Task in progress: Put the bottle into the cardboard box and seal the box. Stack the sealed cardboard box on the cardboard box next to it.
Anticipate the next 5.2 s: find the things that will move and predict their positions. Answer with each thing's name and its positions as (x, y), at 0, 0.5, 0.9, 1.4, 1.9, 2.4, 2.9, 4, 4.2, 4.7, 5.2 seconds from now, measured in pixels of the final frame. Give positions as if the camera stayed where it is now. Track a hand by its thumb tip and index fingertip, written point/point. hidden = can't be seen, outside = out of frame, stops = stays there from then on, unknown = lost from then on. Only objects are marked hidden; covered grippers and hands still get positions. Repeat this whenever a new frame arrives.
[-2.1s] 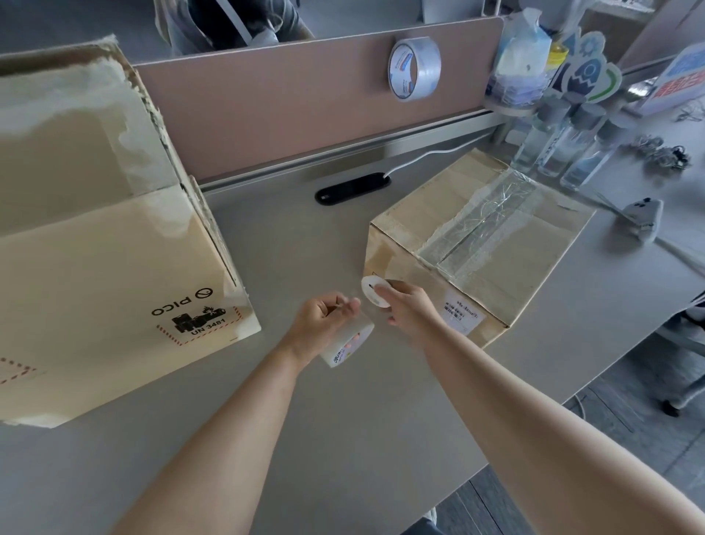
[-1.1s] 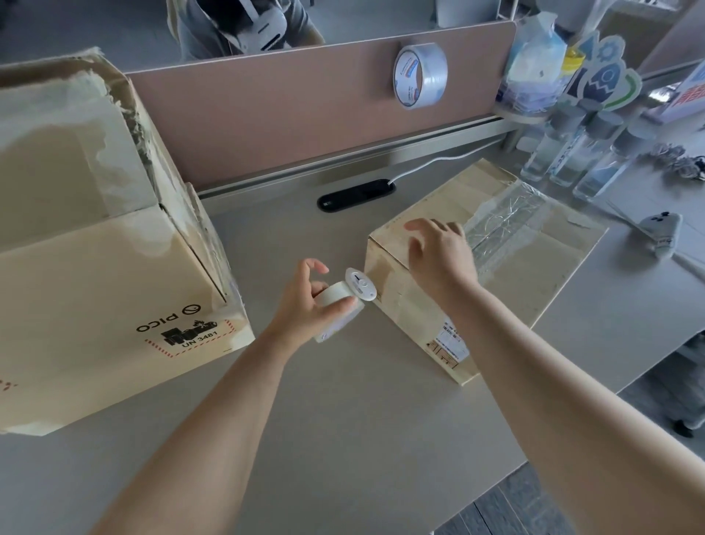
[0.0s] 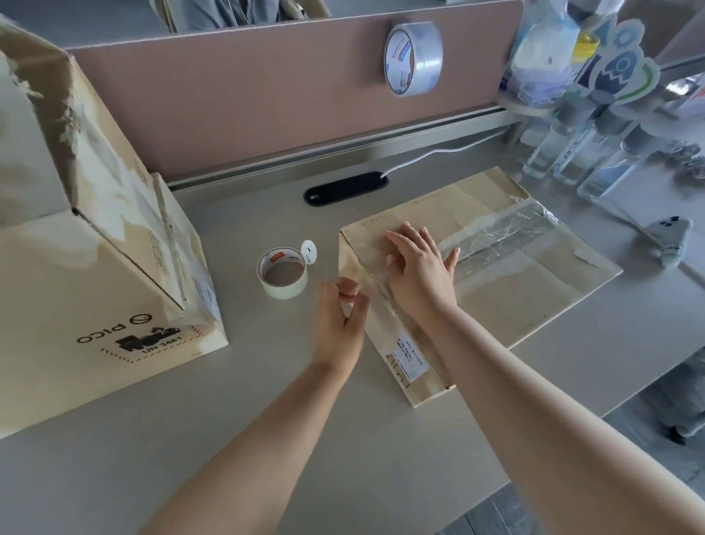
taped cardboard box: (474, 281) (489, 272) (485, 267) (480, 269) (459, 278) (433, 323) (311, 454) outside outside stops
cardboard box with loose flaps: (77, 215) (77, 215) (77, 215) (77, 215) (77, 215) (77, 215) (77, 215) (77, 215) (77, 215) outside outside
left hand: (370, 289)/(362, 290) (352, 283)/(367, 288) (366, 283)/(381, 297) (367, 285)/(384, 295) (366, 280)/(351, 311) (334, 339)/(304, 362) outside outside outside outside outside
right hand: (394, 250)/(389, 227) (414, 262)/(395, 231) (417, 269)/(397, 236) (424, 266)/(399, 235) (483, 232)/(507, 192) (476, 273)/(515, 231) (351, 401)/(406, 320) outside/(126, 457) outside/(133, 430) (15, 290)/(125, 198) (24, 210)/(122, 176)

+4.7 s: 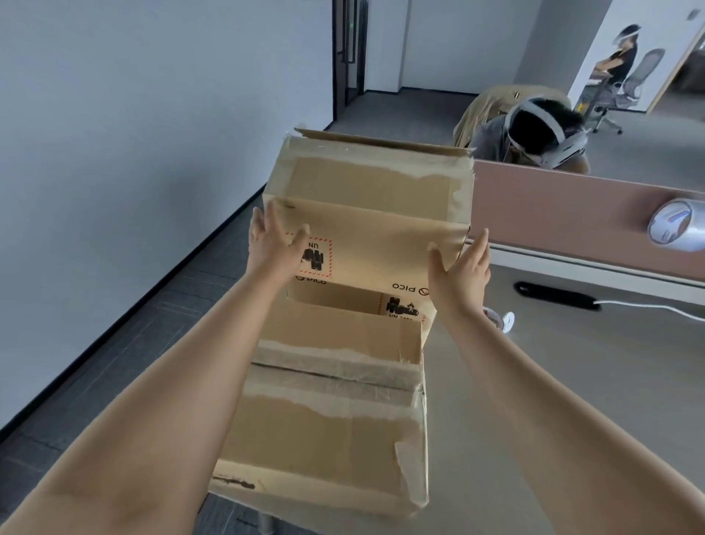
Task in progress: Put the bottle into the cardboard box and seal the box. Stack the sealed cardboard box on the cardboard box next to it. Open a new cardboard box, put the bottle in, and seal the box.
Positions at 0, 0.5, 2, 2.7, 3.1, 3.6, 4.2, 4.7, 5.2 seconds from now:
cardboard box with loose flaps: (369, 218) (373, 215) outside outside outside outside outside outside outside
left hand: (306, 222)/(274, 198) (297, 191)/(275, 199) outside/(650, 442) (674, 426)/outside outside outside outside outside outside
right hand: (432, 244)/(485, 229) (464, 217)/(485, 219) outside outside outside outside outside outside outside

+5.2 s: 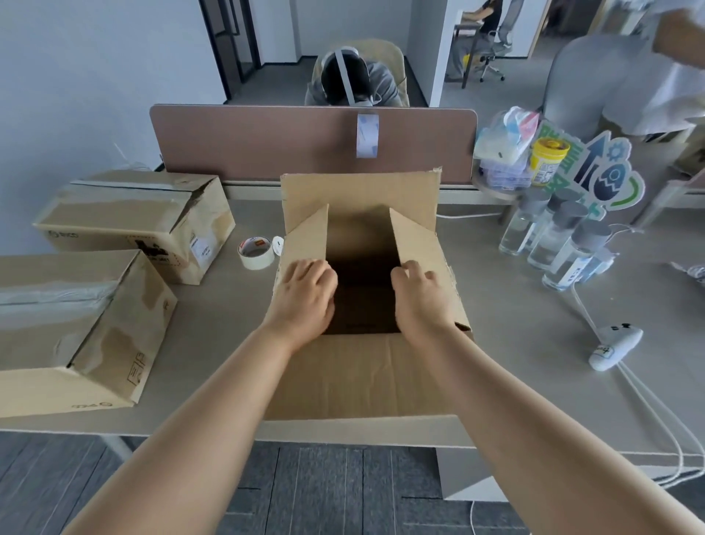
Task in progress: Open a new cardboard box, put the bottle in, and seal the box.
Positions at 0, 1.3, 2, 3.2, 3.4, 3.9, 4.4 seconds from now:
cardboard box with loose flaps: (361, 298) (363, 307) (365, 305) (362, 301) (360, 291) (363, 270) (363, 270)
left hand: (324, 299)/(325, 296) (292, 314)/(267, 282) (290, 294)/(274, 275) (333, 227)/(330, 218) (332, 221)/(328, 211) (379, 218)/(380, 195) (531, 229)/(539, 194)
right hand: (415, 299)/(401, 278) (447, 319)/(469, 287) (456, 313)/(464, 280) (394, 228)/(399, 222) (390, 222)/(396, 215) (414, 219)/(419, 193) (559, 224)/(578, 198)

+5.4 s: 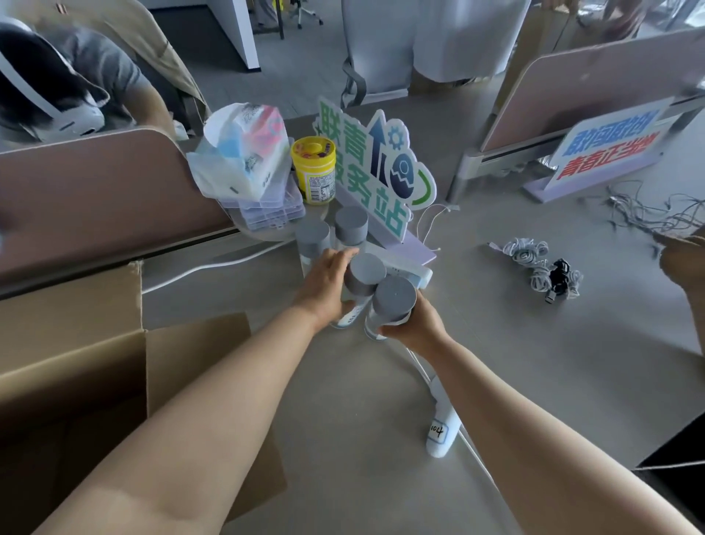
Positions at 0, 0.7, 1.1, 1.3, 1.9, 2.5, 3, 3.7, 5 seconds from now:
cardboard box with loose flaps: (88, 425) (88, 425) (88, 425) (88, 425) (88, 425) (88, 425) (25, 518) outside outside
clear bottle with grey cap: (357, 288) (289, 327) outside outside outside outside outside outside hidden
clear bottle with grey cap: (389, 307) (345, 309) (52, 433) (50, 461) (123, 473) outside outside outside hidden
left hand: (355, 301)/(353, 251) (313, 276)/(295, 262) outside outside (34, 466)/(6, 462) outside outside outside outside
right hand: (378, 327)/(391, 293) (311, 271)/(331, 262) outside/(47, 357) outside/(61, 392) (93, 439)/(136, 405) outside/(24, 440) outside outside outside/(154, 482)

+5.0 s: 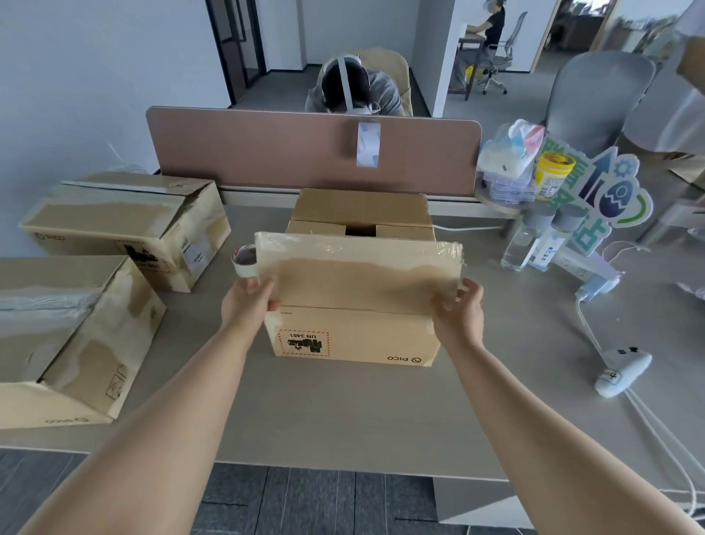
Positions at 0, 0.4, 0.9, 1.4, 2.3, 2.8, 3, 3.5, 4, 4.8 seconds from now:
clear packing tape roll: (246, 261) (246, 261) (246, 261) (246, 261) (246, 261) (251, 259) (257, 229) (360, 216) (376, 222) (394, 237)
small white oval cutter: hidden (268, 247) hidden hidden hidden (274, 252) (272, 211) (372, 216) (401, 211) (447, 239)
left hand: (270, 273)/(273, 283) (285, 267)/(266, 248) (304, 224)/(286, 211) (297, 233)/(293, 215) (285, 230)/(288, 233) (261, 275)/(261, 278) (267, 239)/(264, 230) (350, 245)/(347, 227) (371, 234)/(369, 211) (387, 242)/(380, 211)
right hand: (434, 297)/(461, 281) (370, 265)/(378, 233) (341, 240)/(357, 223) (348, 248)/(374, 228) (321, 243)/(336, 226) (322, 234)/(338, 216) (322, 234)/(339, 216) (378, 208)/(381, 202) (394, 219)/(398, 216) (441, 239)/(445, 236)

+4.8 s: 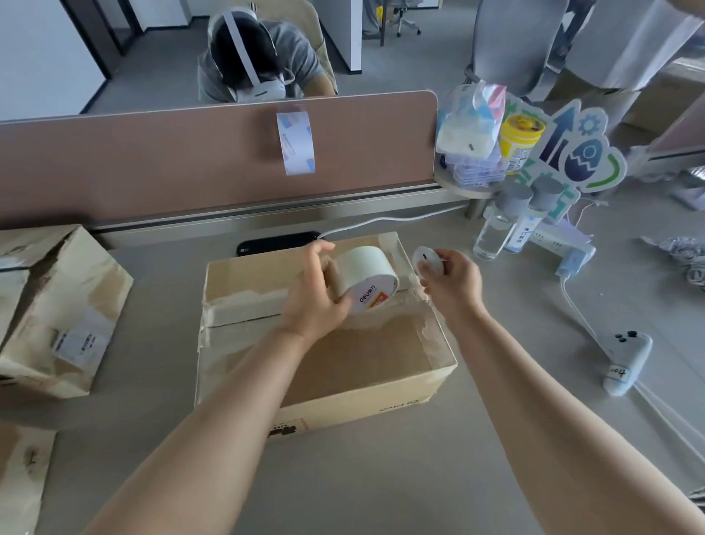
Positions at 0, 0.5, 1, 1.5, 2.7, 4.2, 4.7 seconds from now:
clear packing tape roll: (362, 278) (373, 280) (385, 281) (380, 280) (375, 277) (338, 285) (315, 291)
small white oval cutter: (427, 261) (452, 267) (456, 276) (440, 289) (443, 250) (390, 264) (360, 268)
left hand: (355, 288)/(335, 245) (345, 286)/(363, 249) (371, 282)/(391, 255) (362, 296)/(358, 247) (362, 286)/(351, 250) (323, 297)/(315, 258) (313, 308)/(300, 252)
right hand: (420, 263)/(423, 255) (451, 269)/(452, 258) (456, 278)/(459, 267) (431, 295)/(433, 287) (425, 262)/(429, 261) (392, 283)/(382, 287) (357, 298)/(351, 285)

